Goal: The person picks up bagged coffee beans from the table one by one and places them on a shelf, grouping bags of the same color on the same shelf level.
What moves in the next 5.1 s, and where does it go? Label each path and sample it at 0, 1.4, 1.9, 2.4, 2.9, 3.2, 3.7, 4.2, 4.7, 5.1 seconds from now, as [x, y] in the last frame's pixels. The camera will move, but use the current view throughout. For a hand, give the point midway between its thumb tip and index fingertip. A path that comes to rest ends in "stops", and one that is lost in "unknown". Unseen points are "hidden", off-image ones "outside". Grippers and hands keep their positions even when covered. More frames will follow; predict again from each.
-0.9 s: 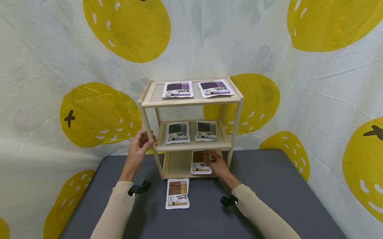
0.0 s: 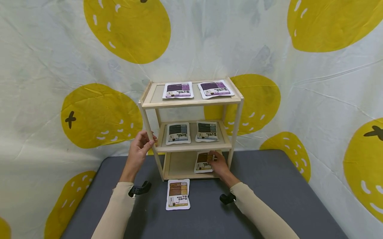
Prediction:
right hand: [214, 157] [201, 169] [194, 177] [190, 182] [185, 186] [183, 190] [181, 192] [182, 196] stops

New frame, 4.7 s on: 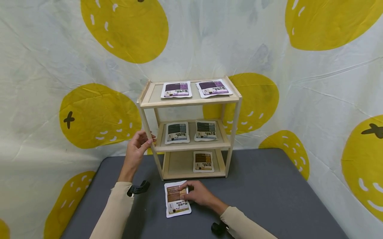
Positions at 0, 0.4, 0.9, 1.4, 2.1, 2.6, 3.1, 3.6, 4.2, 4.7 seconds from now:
brown-labeled white coffee bag: [177, 199] [177, 198] [178, 193] [178, 188] [179, 176] [181, 168] [182, 165] stops
right hand: [183, 195] [183, 195] [184, 190] [184, 182] [187, 172] [189, 165] [190, 161] [189, 159] stops

